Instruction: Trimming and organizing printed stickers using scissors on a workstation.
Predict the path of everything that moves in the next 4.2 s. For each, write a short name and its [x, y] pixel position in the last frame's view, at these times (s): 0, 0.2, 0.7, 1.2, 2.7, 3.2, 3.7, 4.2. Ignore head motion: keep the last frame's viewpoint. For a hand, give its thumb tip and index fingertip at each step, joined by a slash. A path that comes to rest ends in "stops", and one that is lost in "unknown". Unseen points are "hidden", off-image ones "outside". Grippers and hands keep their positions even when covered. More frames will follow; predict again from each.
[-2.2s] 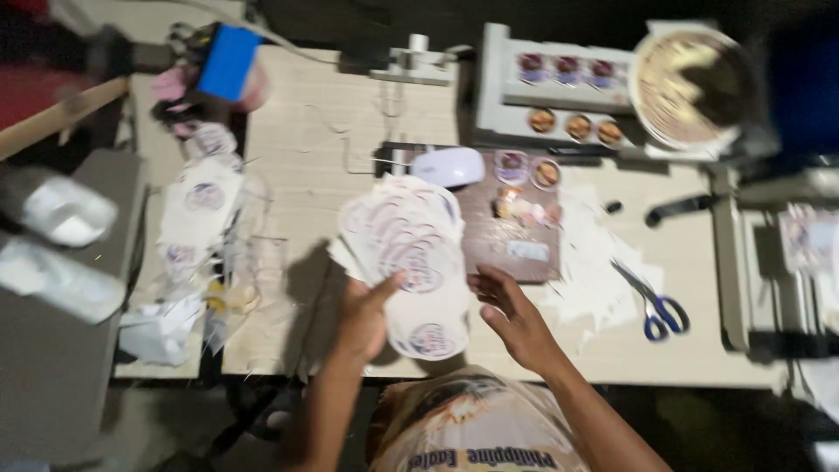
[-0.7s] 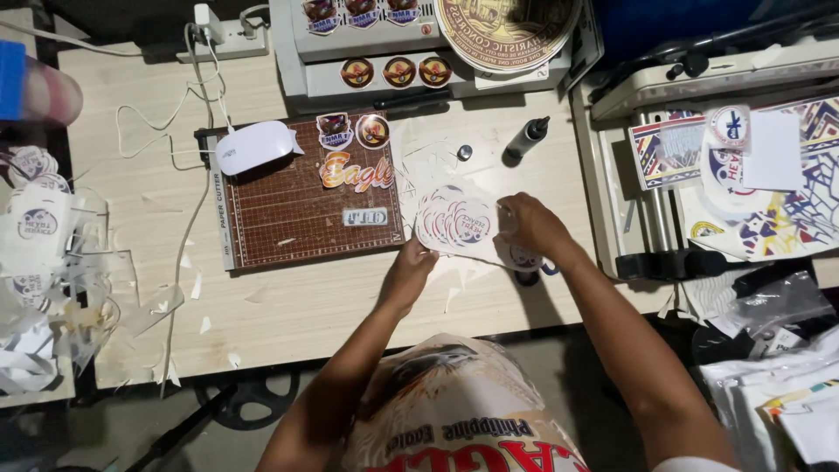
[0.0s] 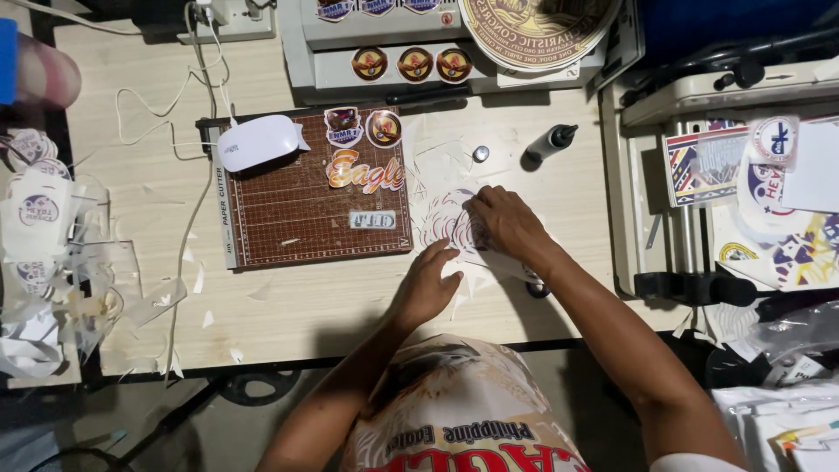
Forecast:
loose pile of printed sticker sheets: [461, 228] [461, 228] [477, 245] stops
stack of oval sticker sheets: hidden hidden [487, 246] [449, 257] [346, 260] [271, 240] [281, 239] [273, 242]
stack of oval sticker sheets: hidden hidden hidden hidden hidden hidden [458, 244] [453, 261]
left hand: [459, 275]/[454, 254] [457, 275]/[453, 254] [471, 277]/[459, 238] [450, 251]/[461, 237] [293, 270]/[289, 253] [232, 259]/[224, 246] [244, 261]/[210, 243] [410, 294]/[404, 267]
right hand: [483, 225]/[469, 204] [480, 232]/[472, 210] [492, 241]/[487, 215] [457, 284]/[464, 234] [406, 263]/[399, 248] [475, 258]/[477, 222] [477, 257]/[478, 234] [468, 270]/[466, 251]

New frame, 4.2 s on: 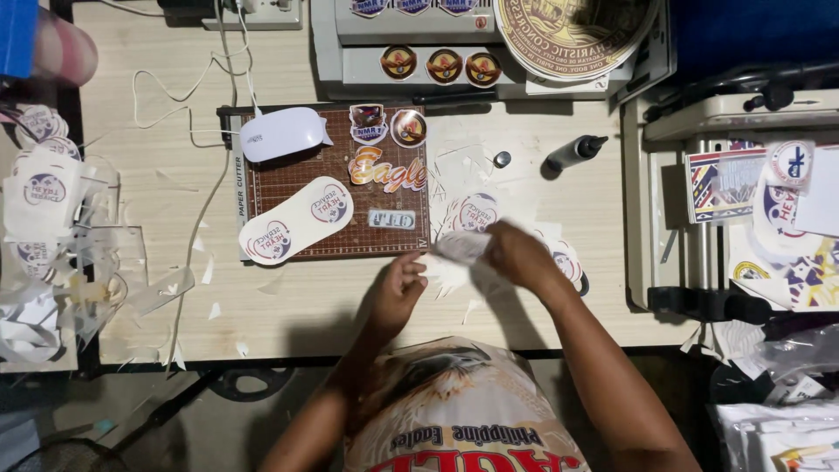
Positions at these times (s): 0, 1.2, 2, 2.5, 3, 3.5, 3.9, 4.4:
stack of oval sticker sheets: [469, 252] [475, 232] [477, 284] [491, 252] [475, 258] [475, 256] stops
left hand: [425, 283]/[419, 256] [446, 282]/[444, 266] [454, 291]/[442, 252] [460, 272]/[472, 254] [458, 273]/[466, 248] [453, 274]/[460, 251] [440, 267]/[460, 248] [440, 265]/[470, 249]
right hand: [484, 261]/[483, 242] [491, 252]/[493, 215] [498, 296]/[499, 278] [496, 257]/[507, 228] [493, 285]/[510, 262] [496, 279]/[511, 266] [499, 248]/[506, 227] [505, 243]/[506, 225]

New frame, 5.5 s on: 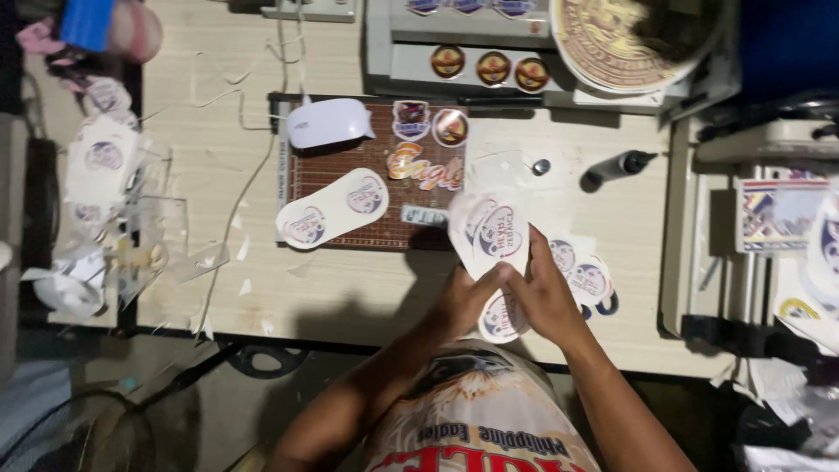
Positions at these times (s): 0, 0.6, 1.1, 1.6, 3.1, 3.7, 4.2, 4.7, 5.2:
blue-handled scissors: [599, 304] [599, 304] [599, 304] [599, 304] [599, 304] [599, 304] [594, 266] [615, 274] [647, 265]
loose pile of printed sticker sheets: [566, 266] [566, 266] [566, 266] [566, 266] [555, 249] [571, 247] [474, 241] [532, 240] [543, 251]
stack of oval sticker sheets: [494, 262] [425, 260] [304, 214] [322, 208] stops
oval two-logo sticker sheet: hidden hidden [529, 235] [536, 236] [309, 214] stops
left hand: [499, 268]/[509, 254] [376, 258]/[366, 235] [275, 240]/[258, 229] [291, 239]/[257, 220] [288, 221]/[242, 203] [469, 266]/[472, 240] [438, 242]/[440, 218] [513, 235]/[508, 228] [511, 234]/[509, 221]
right hand: [508, 261]/[517, 226] [482, 264]/[481, 243] [542, 257]/[555, 233] [547, 258]/[564, 231] [544, 274]/[562, 239] [564, 247]/[569, 233] [574, 287]/[587, 271] [602, 309]/[618, 283] [600, 295]/[619, 284]

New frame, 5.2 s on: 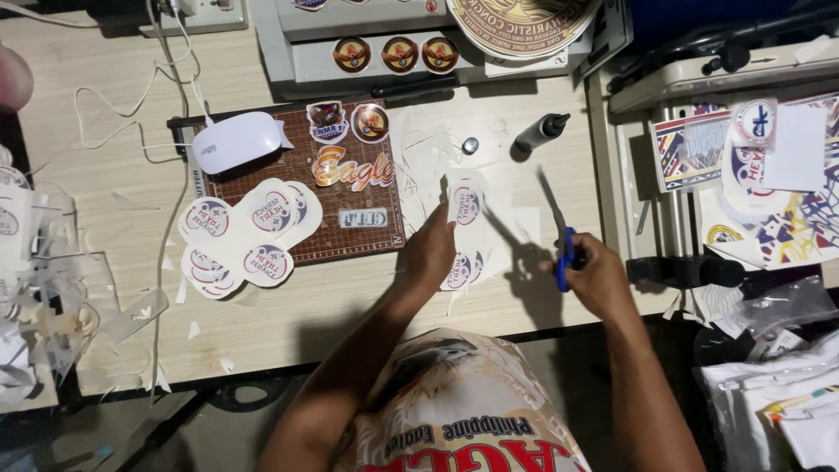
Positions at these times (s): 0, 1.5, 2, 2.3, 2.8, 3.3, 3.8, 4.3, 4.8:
blue-handled scissors: [562, 239] [499, 263] [472, 272] [464, 277] [462, 277] [470, 281] [489, 285] [508, 286] [507, 292]
white two-logo sticker sheet: [464, 223] [385, 227] [397, 258] [398, 278] [412, 287] [411, 291] [396, 299] [387, 303] [387, 310]
left hand: [453, 224]/[449, 211] [425, 257]/[423, 238] [384, 225]/[393, 218] [400, 239]/[408, 245] [415, 249]/[420, 261] [414, 252]/[423, 269] [412, 258]/[418, 264] [414, 263]/[386, 282] [419, 270]/[410, 278]
right hand: [547, 267]/[564, 252] [485, 306]/[476, 283] [448, 314]/[452, 295] [448, 329]/[449, 305] [447, 329]/[452, 313] [465, 326]/[469, 320] [497, 328]/[501, 324] [514, 328]/[528, 324] [514, 339]/[527, 328]

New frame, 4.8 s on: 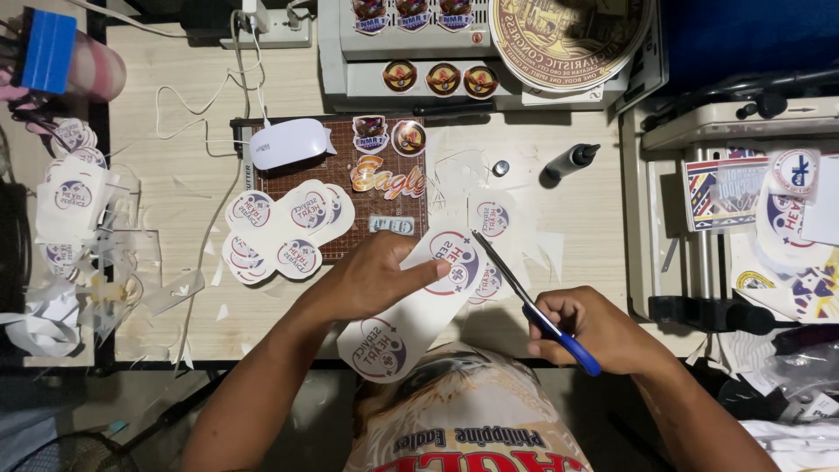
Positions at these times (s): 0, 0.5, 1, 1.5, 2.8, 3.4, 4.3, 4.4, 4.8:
blue-handled scissors: [528, 303] [540, 272] [551, 221] [494, 269] [511, 287] [521, 232] [492, 268] [493, 268] [507, 275]
white two-logo sticker sheet: [413, 303] [416, 302] [440, 223] [394, 206] [397, 185] [450, 217] [443, 263] [444, 263] [435, 269]
left hand: [447, 267]/[437, 277] [458, 273]/[445, 279] [438, 243]/[466, 228] [459, 231]/[448, 198] [455, 243]/[457, 191] [464, 286]/[461, 263] [448, 239]/[452, 249] [447, 239]/[452, 250] [442, 241]/[442, 254]
right hand: [531, 351]/[545, 343] [528, 323]/[526, 300] [512, 240]/[513, 242] [471, 307]/[473, 299] [517, 328]/[515, 325] [486, 271]/[492, 264] [473, 310]/[480, 305] [475, 310]/[480, 307] [501, 316]/[507, 316]

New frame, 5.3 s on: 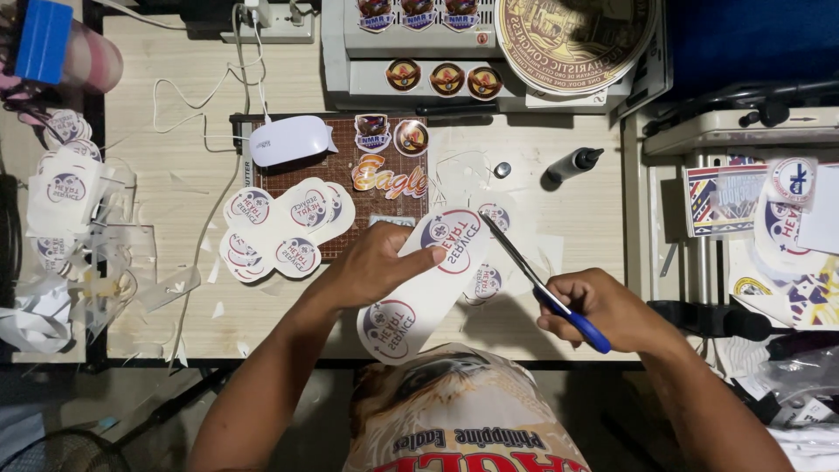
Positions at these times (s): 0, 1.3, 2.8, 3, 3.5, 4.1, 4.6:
blue-handled scissors: [540, 288] [530, 263] [537, 231] [508, 239] [498, 269] [491, 267] [500, 274]
white two-logo sticker sheet: [423, 285] [289, 225] stops
white two-logo sticker sheet: hidden [488, 251] [490, 254] [471, 264] [400, 204] [398, 214] [393, 206]
left hand: [441, 255]/[432, 267] [311, 238]/[290, 224] [451, 266]/[453, 237] [472, 284]/[483, 260] [443, 225]/[438, 212] [448, 231]/[451, 219] [442, 228]/[442, 213]
right hand: [539, 324]/[557, 326] [507, 282]/[526, 285] [506, 265]/[505, 256] [490, 271]/[495, 259] [477, 305]/[479, 291] [471, 310]/[473, 300] [488, 313]/[491, 308]

